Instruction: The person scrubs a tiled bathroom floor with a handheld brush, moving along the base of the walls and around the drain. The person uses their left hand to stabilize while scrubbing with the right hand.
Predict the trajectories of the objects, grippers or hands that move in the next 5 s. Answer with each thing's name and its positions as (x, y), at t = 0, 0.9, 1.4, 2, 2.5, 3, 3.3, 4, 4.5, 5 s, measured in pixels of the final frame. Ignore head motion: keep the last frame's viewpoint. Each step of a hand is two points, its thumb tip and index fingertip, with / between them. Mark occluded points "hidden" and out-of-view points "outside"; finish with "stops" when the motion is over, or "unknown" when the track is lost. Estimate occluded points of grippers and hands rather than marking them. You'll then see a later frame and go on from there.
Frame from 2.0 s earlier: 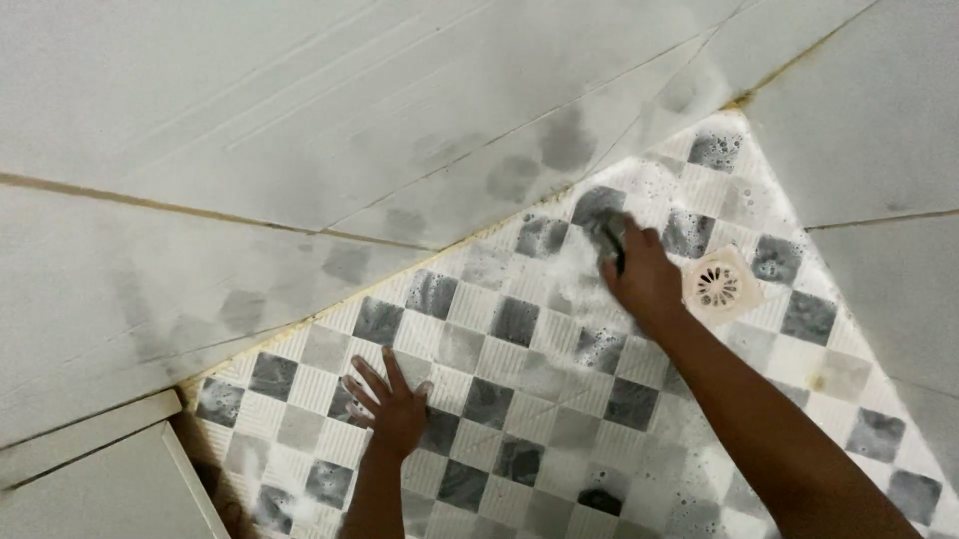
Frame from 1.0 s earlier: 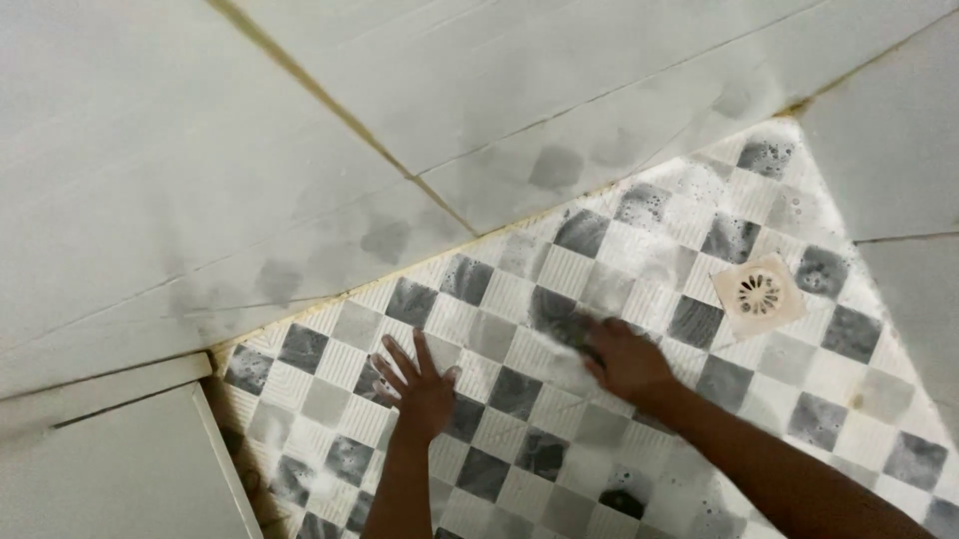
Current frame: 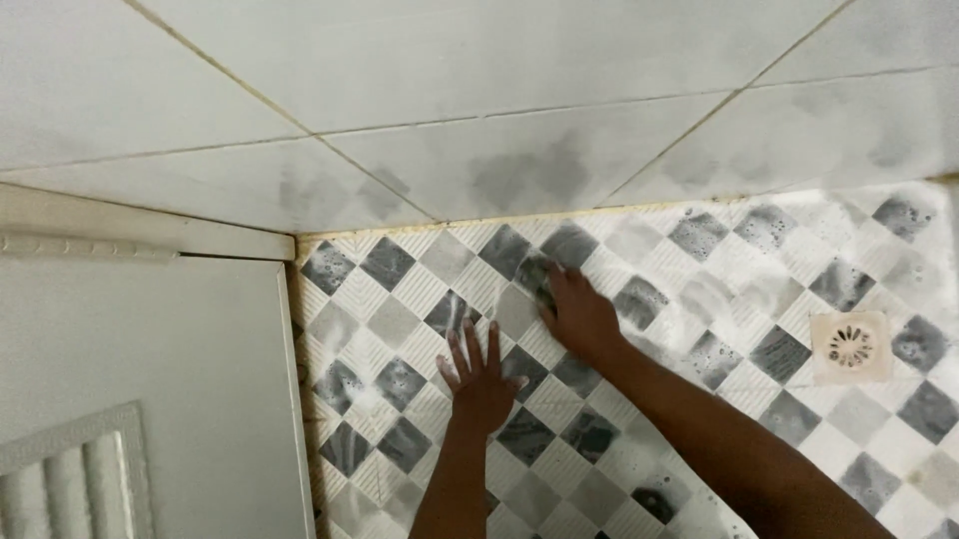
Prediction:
dark green scrub brush: (539, 281) (531, 242) (571, 245) (442, 246) (441, 242) (382, 277) (315, 351) (315, 285) (344, 345) (511, 257)
left hand: (524, 383)/(492, 328) (516, 388)/(483, 328) (509, 392)/(472, 328) (506, 392)/(475, 331) (501, 394)/(470, 333) (501, 394)/(472, 335) (496, 390)/(476, 342) (488, 391)/(464, 337) (496, 386)/(475, 342) (498, 391)/(464, 325)
right hand: (553, 305)/(561, 262) (527, 272)/(540, 225) (553, 271)/(569, 228) (447, 282)/(443, 238) (443, 272)/(442, 226) (391, 304)/(376, 264) (342, 340)/(329, 318) (336, 311)/(318, 275) (374, 343)/(346, 326) (512, 298)/(503, 255)

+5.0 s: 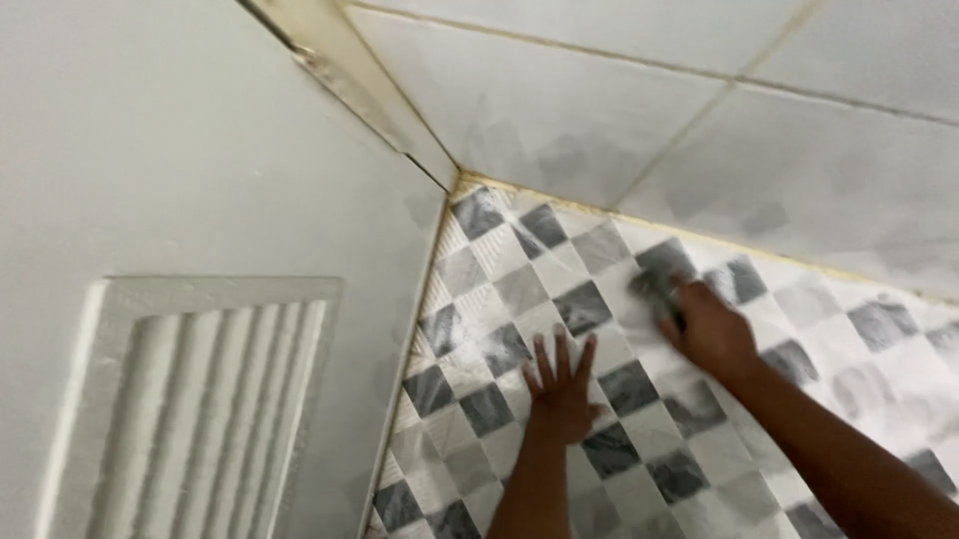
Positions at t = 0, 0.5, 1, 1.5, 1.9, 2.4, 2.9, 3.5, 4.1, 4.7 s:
dark green scrub brush: (658, 290) (743, 337) (723, 393) (700, 441) (845, 479) (768, 398) (705, 348) (656, 333) (531, 303) (489, 317)
left hand: (602, 412)/(591, 337) (594, 405)/(569, 330) (589, 404)/(561, 332) (595, 394)/(553, 330) (597, 396)/(556, 328) (586, 395)/(545, 329) (576, 397)/(552, 330) (615, 367)/(570, 334) (553, 336)/(523, 308) (523, 337)/(486, 319)
right hand: (645, 329)/(648, 285) (711, 371)/(724, 348) (719, 430)/(718, 407) (709, 456)/(717, 417) (849, 489)/(889, 463) (793, 411)/(811, 390) (711, 383)/(734, 349) (651, 354)/(684, 324) (722, 354)/(791, 306) (709, 350)/(760, 301)

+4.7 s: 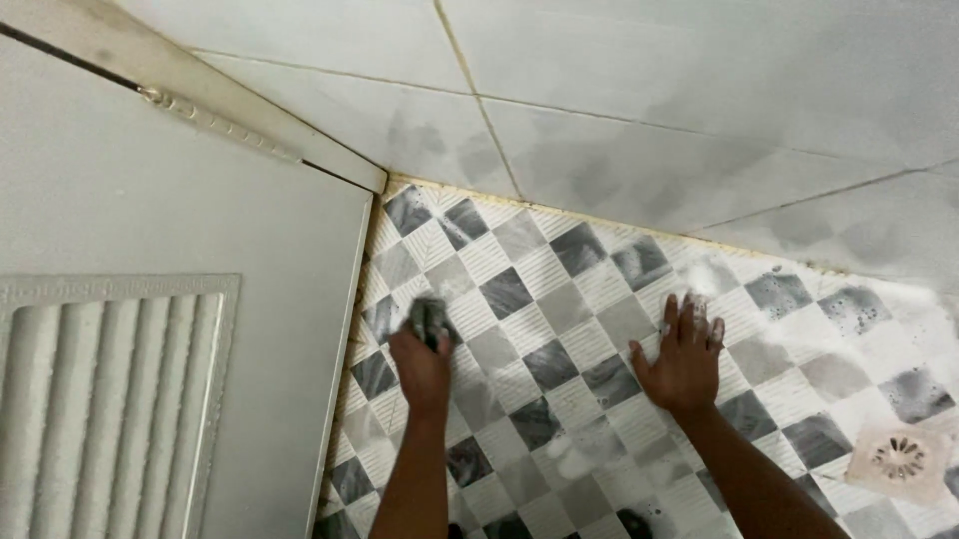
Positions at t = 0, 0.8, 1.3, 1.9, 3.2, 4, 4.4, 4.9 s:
dark green scrub brush: (430, 323) (489, 360) (439, 374) (499, 398) (482, 283) (397, 432) (381, 443) (411, 394)
left hand: (463, 341)/(429, 325) (506, 385)/(479, 365) (461, 387)/(432, 370) (498, 407)/(473, 385) (505, 309)/(487, 286) (414, 421)/(392, 420) (406, 445)/(374, 442) (439, 404)/(410, 394)
right hand: (629, 345)/(671, 296) (635, 340)/(672, 295) (635, 345)/(668, 296) (635, 346)/(669, 295) (638, 351)/(670, 301) (643, 341)/(678, 294) (652, 345)/(684, 296) (658, 346)/(693, 298)

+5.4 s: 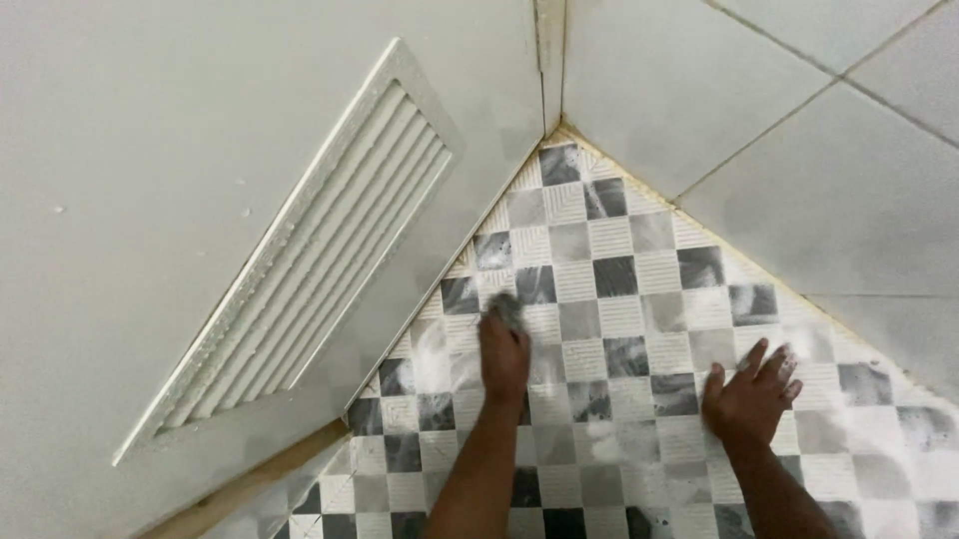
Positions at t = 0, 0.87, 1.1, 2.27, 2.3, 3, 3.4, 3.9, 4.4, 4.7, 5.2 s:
dark green scrub brush: (506, 316) (563, 415) (563, 415) (576, 293) (572, 283) (492, 281) (495, 261) (482, 271) (474, 279) (483, 320) (503, 313)
left hand: (515, 333)/(490, 319) (553, 319)/(487, 265) (516, 405)/(488, 352) (517, 421)/(479, 366) (519, 420)/(482, 365) (562, 405)/(482, 408) (560, 415)/(473, 387) (554, 407)/(474, 381) (558, 395)/(490, 397) (536, 389)/(475, 398) (548, 384)/(479, 402)
right hand: (717, 368)/(769, 339) (595, 385)/(635, 371) (584, 410)/(627, 376) (581, 315)/(588, 278) (575, 307)/(584, 270) (518, 293)/(526, 265) (512, 277)/(519, 253) (501, 292)/(504, 265) (498, 299)/(506, 274) (507, 328)/(498, 303) (526, 320)/(516, 289)

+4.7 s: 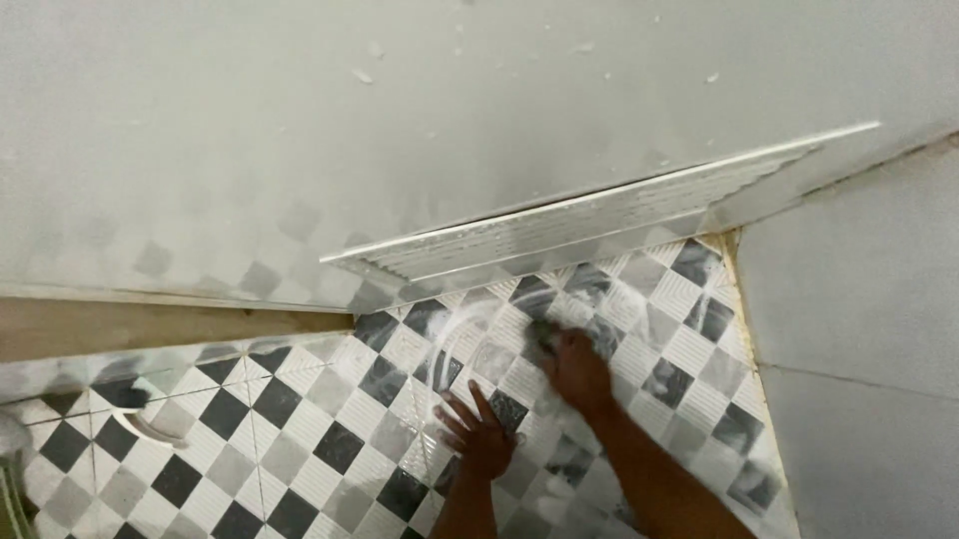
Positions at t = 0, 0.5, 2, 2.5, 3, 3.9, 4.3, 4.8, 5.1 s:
dark green scrub brush: (545, 338) (565, 348) (670, 323) (639, 336) (587, 340) (513, 326) (521, 313) (503, 312) (522, 333)
left hand: (516, 418)/(469, 384) (533, 426)/(469, 391) (530, 463)/(475, 404) (525, 461)/(474, 400) (534, 439)/(469, 396) (526, 430)/(469, 378) (527, 422)/(467, 379) (524, 436)/(470, 382) (529, 417)/(459, 377)
right hand: (542, 355)/(552, 328) (561, 362)/(575, 332) (664, 338)/(686, 321) (637, 350)/(660, 323) (591, 356)/(612, 333) (527, 338)/(544, 308) (527, 332)/(546, 315) (507, 331)/(525, 318) (516, 360)/(524, 327)

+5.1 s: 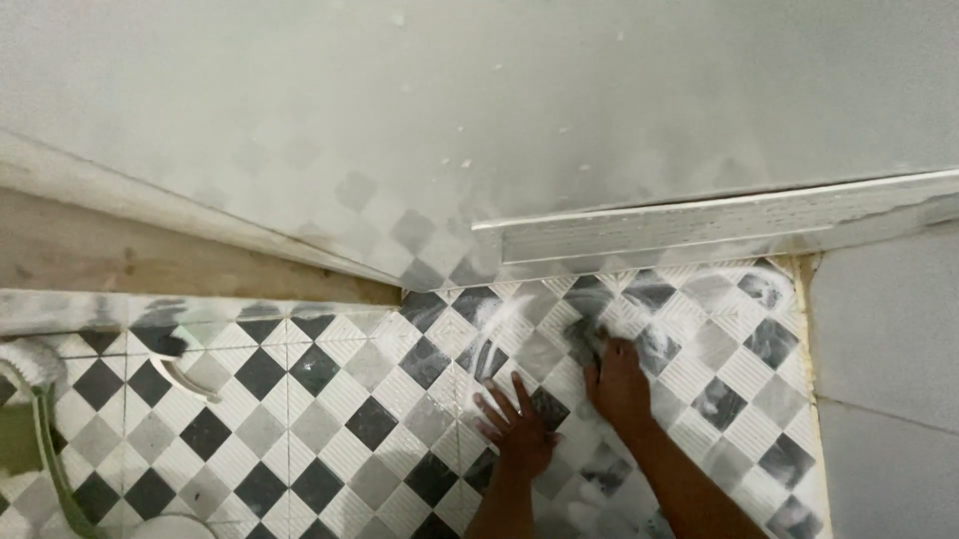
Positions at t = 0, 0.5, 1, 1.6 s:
dark green scrub brush: (589, 340) (529, 333) (492, 329) (534, 350)
left hand: (579, 424)/(512, 373) (565, 427)/(514, 370) (555, 424)/(516, 376) (538, 439)/(476, 385)
right hand: (573, 364)/(585, 333) (532, 359)/(528, 316) (502, 352)/(496, 321) (538, 375)/(527, 344)

